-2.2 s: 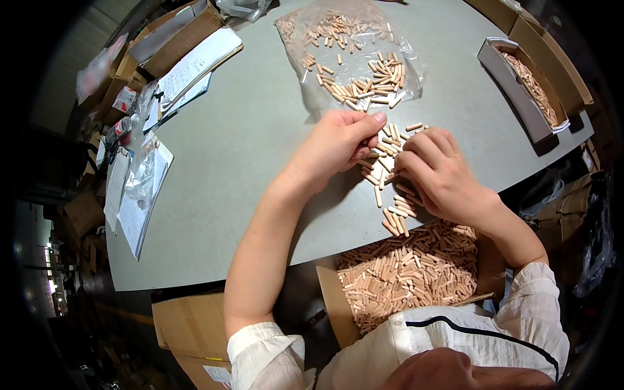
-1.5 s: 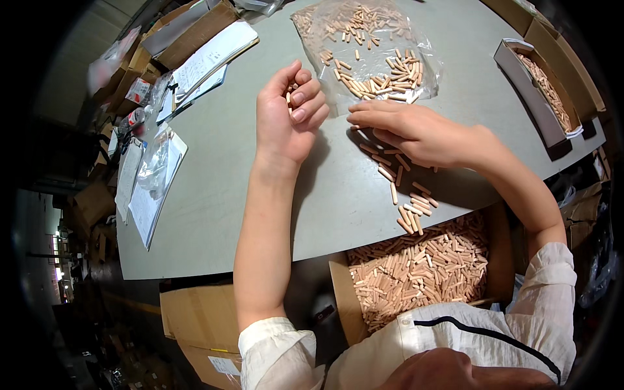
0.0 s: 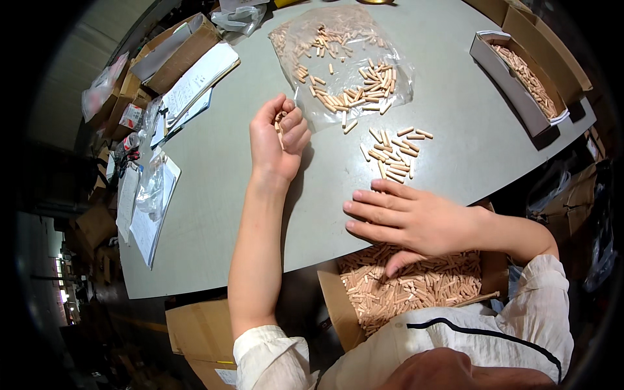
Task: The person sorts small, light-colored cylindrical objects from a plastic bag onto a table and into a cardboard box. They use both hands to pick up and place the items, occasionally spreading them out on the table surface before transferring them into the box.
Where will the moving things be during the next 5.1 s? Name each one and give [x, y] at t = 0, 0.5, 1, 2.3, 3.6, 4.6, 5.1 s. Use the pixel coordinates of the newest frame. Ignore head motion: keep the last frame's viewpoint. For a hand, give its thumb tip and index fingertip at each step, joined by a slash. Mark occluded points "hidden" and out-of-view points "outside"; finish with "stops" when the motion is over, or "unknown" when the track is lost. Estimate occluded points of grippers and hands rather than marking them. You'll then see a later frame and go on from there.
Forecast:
clear plastic bag of dowels: [341, 64] [341, 64] [341, 64] [341, 64] [341, 64] [351, 62] [356, 66]
handful of wooden dowels: [280, 125] [294, 135] hidden [288, 118] hidden hidden hidden
small pile of wooden dowels: [394, 152] [381, 149] [387, 169] [393, 173] hidden hidden hidden
left hand: [282, 95]/[283, 111] [296, 100]/[298, 114] [312, 102]/[319, 117] [283, 91]/[294, 104] [521, 41]/[515, 51] [340, 68]/[328, 70] [349, 5]/[344, 4]
right hand: [391, 276]/[359, 224] [405, 237]/[386, 166] [418, 208]/[394, 156] [373, 93]/[352, 141] [369, 144]/[364, 142] [380, 120]/[383, 122] [379, 123]/[390, 122]

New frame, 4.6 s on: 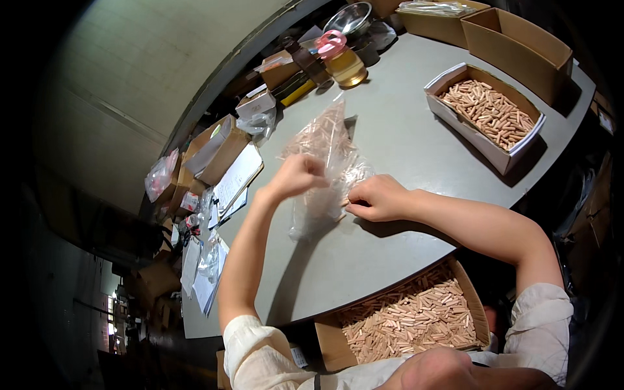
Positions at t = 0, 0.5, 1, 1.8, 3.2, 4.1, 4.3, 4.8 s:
clear plastic bag of dowels: [327, 164] [336, 163] [331, 154] [321, 152] [318, 158] stops
batch of loose wooden dowels: hidden hidden hidden hidden [318, 240] [333, 225] [336, 225] [347, 242]
left hand: [321, 171]/[314, 174] [324, 102]/[322, 100] [280, 111]/[285, 100] [254, 115]/[254, 115] [287, 258]/[273, 243] [351, 267]/[325, 233] [375, 274]/[351, 235] [337, 253]/[313, 226]
right hand: [349, 210]/[358, 209] [349, 213]/[360, 208] [353, 209]/[364, 204] [355, 212]/[357, 205] [361, 173]/[356, 167] [370, 154]/[364, 161] [363, 171]/[358, 172] [361, 171]/[354, 168]

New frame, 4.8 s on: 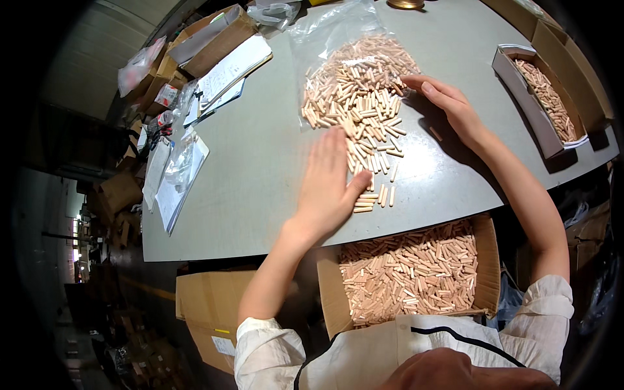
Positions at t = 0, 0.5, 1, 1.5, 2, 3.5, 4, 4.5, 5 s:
batch of loose wooden dowels: [372, 161] [391, 183] [394, 178] [385, 179] [377, 183] [391, 191] stops
left hand: [365, 171]/[337, 131] [338, 174]/[342, 143] [365, 173]/[338, 139] [340, 153]/[339, 135] [329, 152]/[328, 135] [348, 165]/[353, 137] [336, 173]/[357, 162] [329, 170]/[343, 156] [329, 169]/[344, 157]
right hand: [421, 87]/[403, 82] [409, 127]/[381, 112] [425, 79]/[408, 89] [409, 169]/[403, 164] [401, 178]/[392, 171] [434, 112]/[422, 108] [430, 128]/[419, 125] [439, 171]/[427, 173] [423, 142]/[414, 144]

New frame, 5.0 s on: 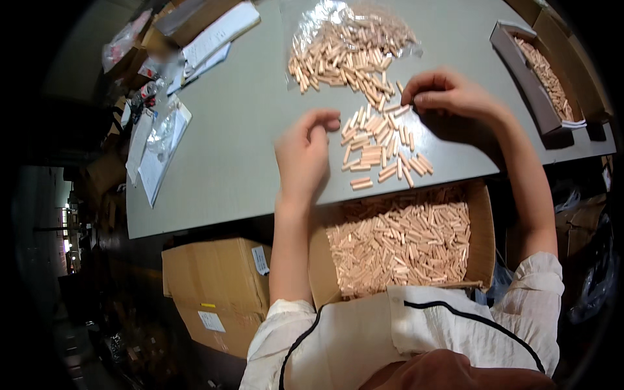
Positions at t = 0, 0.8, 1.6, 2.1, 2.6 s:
single wooden dowel: hidden hidden hidden [401, 222] [412, 186]
left hand: [316, 126]/[332, 114] [318, 132]/[337, 131] [387, 230]/[393, 223] [398, 226]/[399, 221] [405, 185]/[409, 189]
right hand: [417, 102]/[407, 104] [421, 128]/[407, 121] [408, 99]/[402, 103] [410, 101]/[402, 103] [419, 144]/[421, 153]

